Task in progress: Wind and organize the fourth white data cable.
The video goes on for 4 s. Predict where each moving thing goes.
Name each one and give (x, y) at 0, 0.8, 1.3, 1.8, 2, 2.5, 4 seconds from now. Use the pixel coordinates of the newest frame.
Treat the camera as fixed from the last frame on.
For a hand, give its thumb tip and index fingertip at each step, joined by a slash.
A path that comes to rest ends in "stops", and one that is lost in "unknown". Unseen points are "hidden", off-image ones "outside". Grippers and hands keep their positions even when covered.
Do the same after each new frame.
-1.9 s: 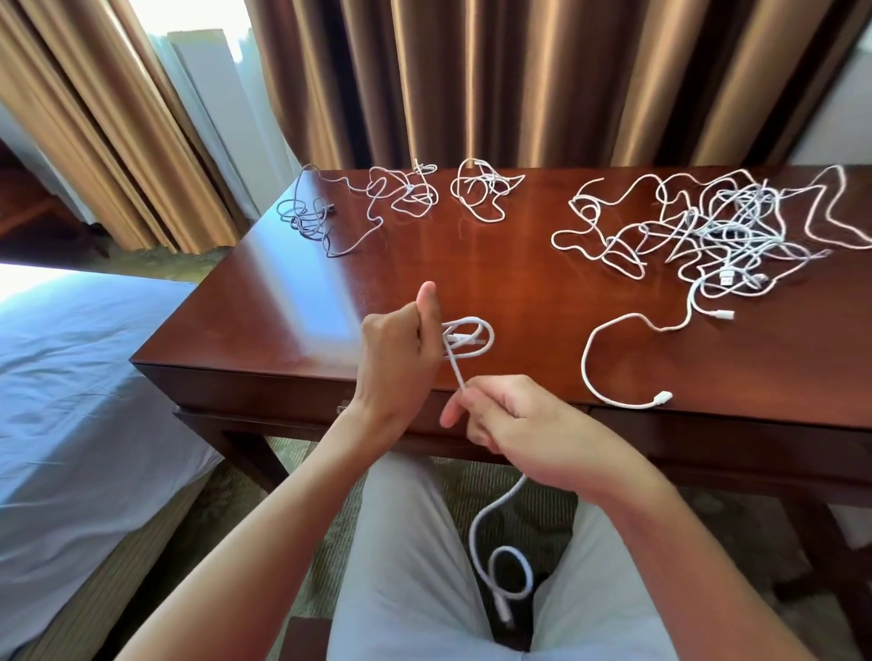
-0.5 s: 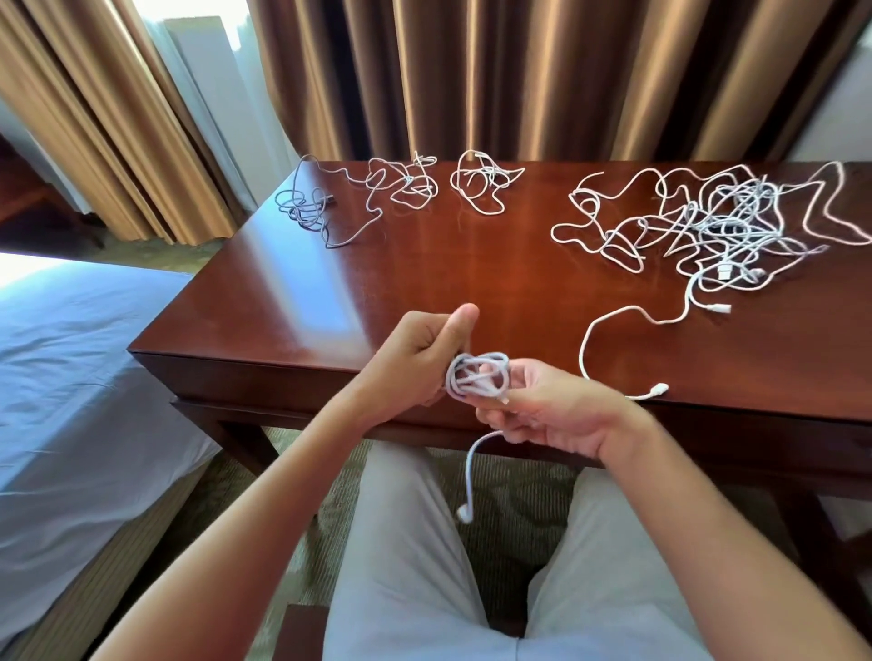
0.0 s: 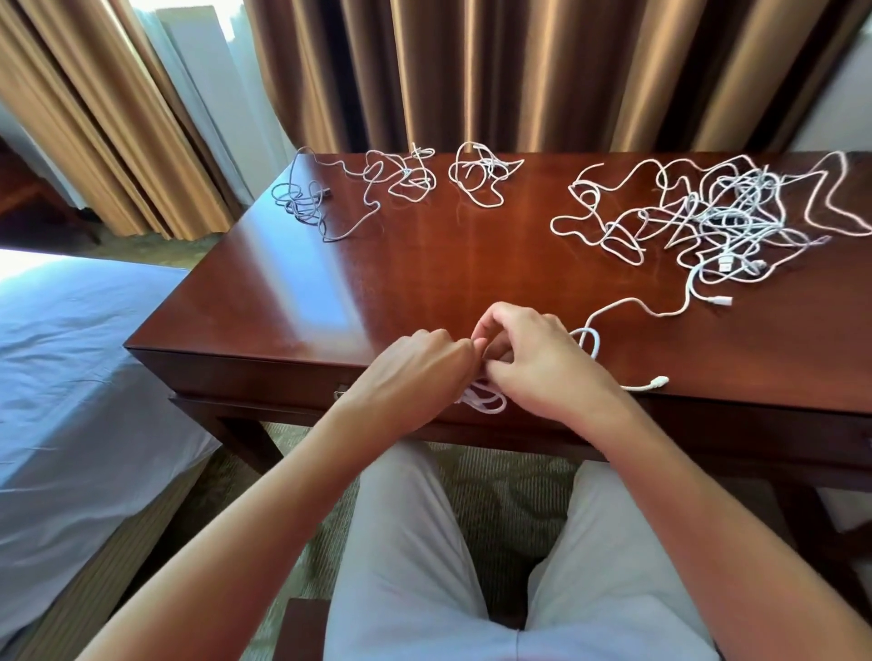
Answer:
white data cable: (481, 395) (454, 316) (472, 427) (466, 343) (453, 335) (474, 423) (483, 390)
left hand: (485, 341)/(460, 367) (429, 267)/(419, 335) (484, 369)/(434, 384) (431, 289)/(420, 347) (433, 289)/(438, 350) (483, 363)/(446, 395) (484, 337)/(437, 380)
right hand: (492, 356)/(473, 346) (440, 385)/(432, 434) (478, 391)/(484, 409) (444, 369)/(442, 414) (446, 395)/(458, 445) (485, 368)/(485, 403) (492, 352)/(476, 351)

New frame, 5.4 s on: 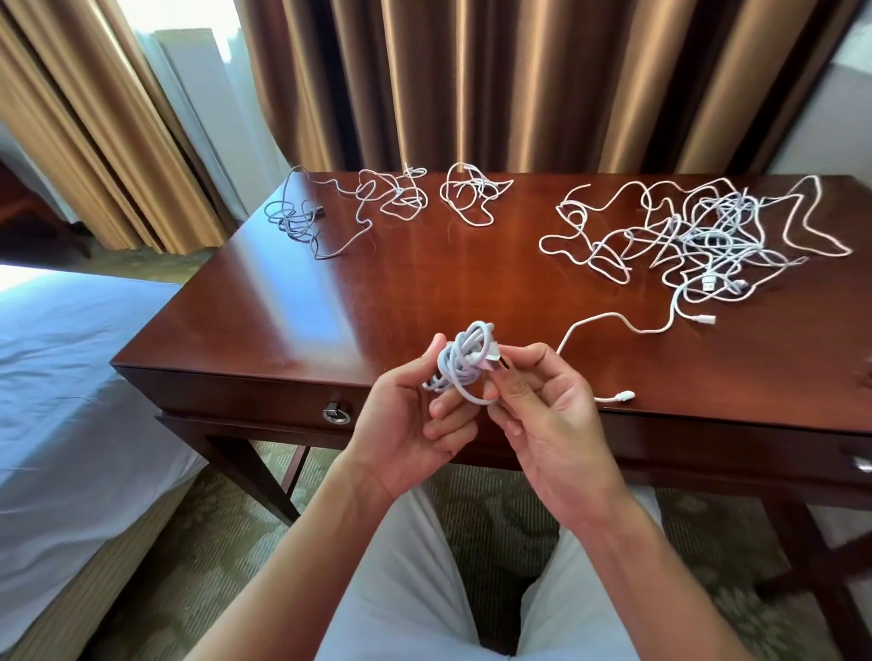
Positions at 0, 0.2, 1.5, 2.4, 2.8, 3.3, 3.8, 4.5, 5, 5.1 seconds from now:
white data cable: (462, 361) (465, 357) (487, 358) (500, 377) (509, 357) (528, 376) (598, 386) (849, 365) outside outside
left hand: (449, 339)/(477, 368) (447, 335)/(467, 363) (470, 347)/(518, 366) (483, 354)/(505, 368) (476, 345)/(487, 363) (474, 358)/(476, 378) (536, 340)/(535, 361) (832, 388)/(822, 351) outside/(866, 364) outside
right hand: (500, 362)/(492, 356) (498, 365)/(490, 362) (479, 393)/(464, 390) (486, 389)/(473, 362) (477, 388)/(491, 342) (498, 360)/(504, 379) (582, 347)/(572, 372) (864, 324)/(794, 340) outside outside

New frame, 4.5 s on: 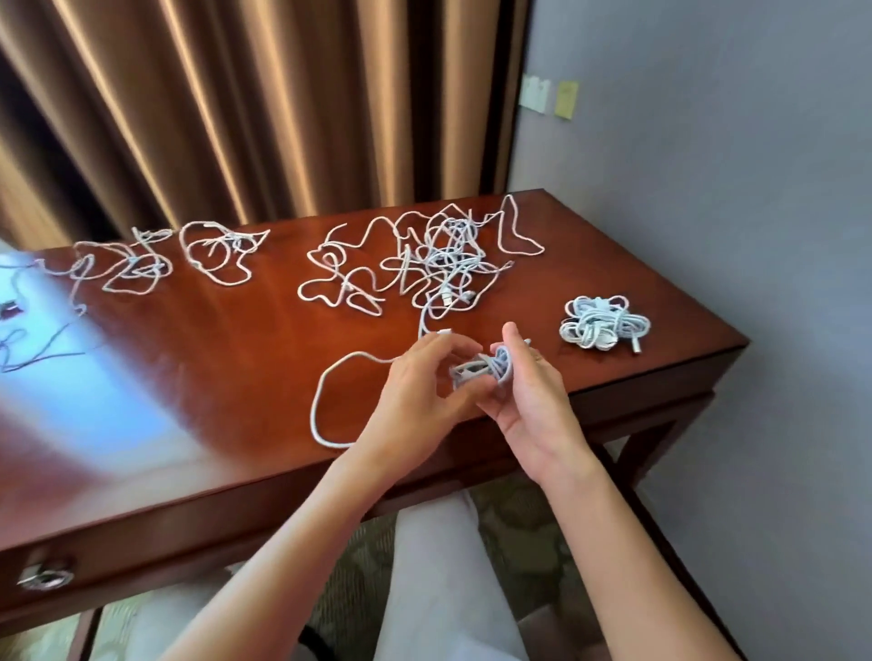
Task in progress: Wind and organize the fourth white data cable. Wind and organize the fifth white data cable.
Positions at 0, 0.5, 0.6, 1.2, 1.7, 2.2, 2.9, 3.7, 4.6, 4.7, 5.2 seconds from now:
white data cable: (486, 367) (567, 349) (576, 353) (576, 325) (566, 325) (566, 325) hidden hidden hidden hidden hidden
white data cable: (27, 320) (27, 320) (27, 320) (27, 320) (27, 320) (27, 320) (27, 320) (25, 354) (125, 392) (126, 392) (121, 406)
left hand: (496, 382)/(485, 353) (545, 334)/(543, 344) (558, 353)/(552, 350) (549, 336)/(548, 315) (512, 332)/(519, 331) (302, 338)/(306, 341) (46, 380)/(44, 370) (56, 385)/(56, 387) (74, 366)/(60, 388) (76, 372)/(69, 393) outside
right hand: (507, 324)/(479, 344) (584, 350)/(576, 346) (594, 352)/(583, 353) (591, 326)/(598, 331) (549, 330)/(549, 335) (342, 333)/(351, 340) (68, 373)/(59, 343) (106, 350)/(114, 364) (199, 363)/(184, 348) (126, 401)/(112, 394) (100, 412)/(113, 415)

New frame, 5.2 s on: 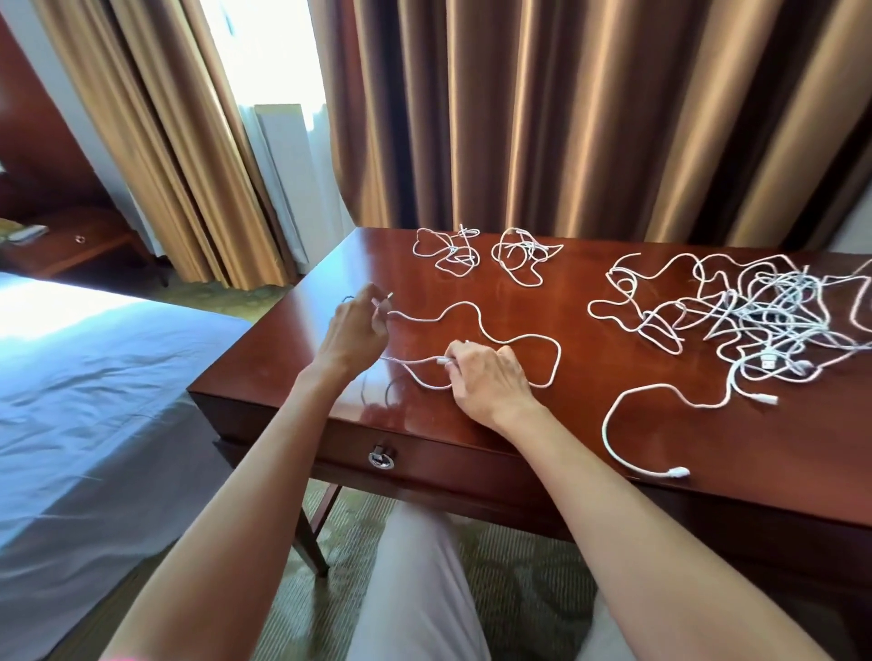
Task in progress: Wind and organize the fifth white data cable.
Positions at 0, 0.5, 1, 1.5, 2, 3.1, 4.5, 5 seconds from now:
white data cable: (429, 357) (489, 360) (452, 364) (487, 371) (473, 370) (496, 397) (509, 446) (494, 447)
left hand: (385, 304)/(384, 304) (435, 321)/(436, 331) (429, 293)/(418, 293) (507, 374)/(522, 406) (490, 384)/(501, 394) (506, 437)/(498, 441) (476, 420)/(482, 457) (461, 402)/(456, 451)
right hand: (451, 359)/(452, 363) (517, 372)/(498, 349) (476, 324)/(465, 336) (494, 331)/(504, 327) (492, 388)/(456, 389) (485, 378)/(510, 436) (491, 470)/(543, 511) (504, 441)/(510, 472)

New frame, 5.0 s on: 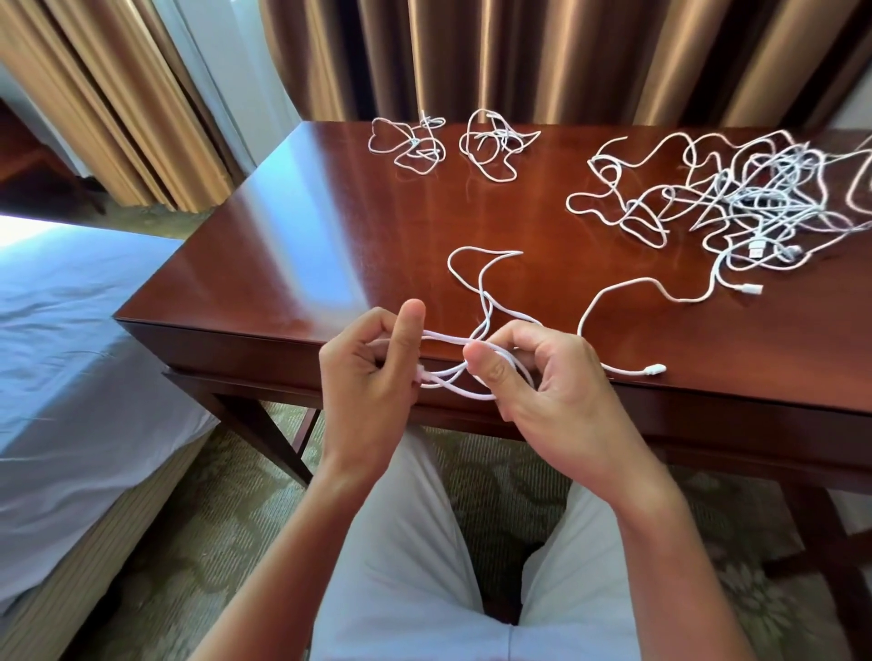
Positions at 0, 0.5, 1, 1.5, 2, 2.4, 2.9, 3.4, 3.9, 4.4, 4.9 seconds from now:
white data cable: (456, 354) (447, 356) (463, 322) (460, 328) (461, 320) (476, 336) (465, 362) (477, 353) (503, 350) (522, 397) (513, 439)
left hand: (412, 304)/(412, 361) (397, 281)/(395, 354) (465, 302)/(478, 339) (472, 305)/(472, 293) (397, 275)/(404, 350) (458, 320)/(486, 356) (496, 319)/(485, 299) (401, 284)/(427, 368) (454, 329)/(479, 379) (488, 351)/(499, 361) (464, 381)/(457, 440)
right hand: (463, 345)/(471, 378) (468, 363)/(447, 364) (385, 342)/(422, 296) (439, 318)/(484, 380) (448, 328)/(505, 372) (431, 316)/(425, 314) (442, 352)/(457, 391) (438, 378)/(468, 379) (461, 332)/(445, 325) (479, 376)/(527, 430) (480, 463)/(497, 450)

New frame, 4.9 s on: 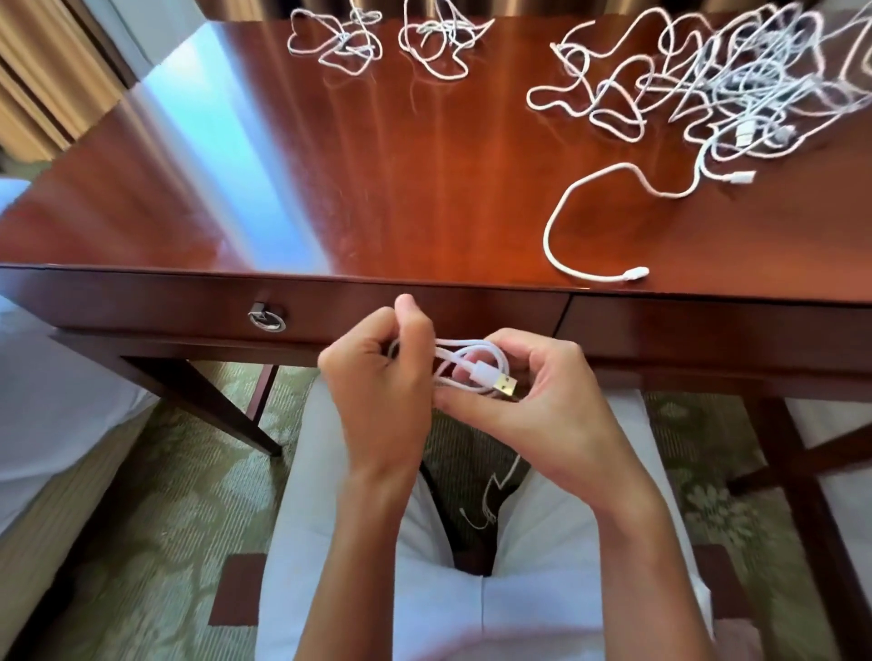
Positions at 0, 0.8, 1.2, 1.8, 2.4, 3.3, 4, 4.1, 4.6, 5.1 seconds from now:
white data cable: (467, 365) (496, 365) (482, 347) (474, 386) (458, 323) (472, 332) (463, 353) (444, 359) (422, 311) (453, 396)
left hand: (404, 300)/(397, 373) (455, 342)/(466, 401) (505, 351)/(505, 300) (511, 333)/(474, 370) (426, 229)/(395, 314) (404, 223)/(449, 329) (421, 231)/(400, 324) (402, 230)/(416, 334) (323, 221)/(396, 312) (426, 260)/(415, 369)
right hand: (426, 398)/(448, 381) (452, 341)/(431, 345) (442, 347)/(479, 397) (416, 475)/(419, 428) (431, 361)/(430, 358) (470, 298)/(476, 300) (418, 354)/(430, 355) (415, 347)/(431, 335) (417, 338)/(393, 348) (425, 383)/(434, 368)

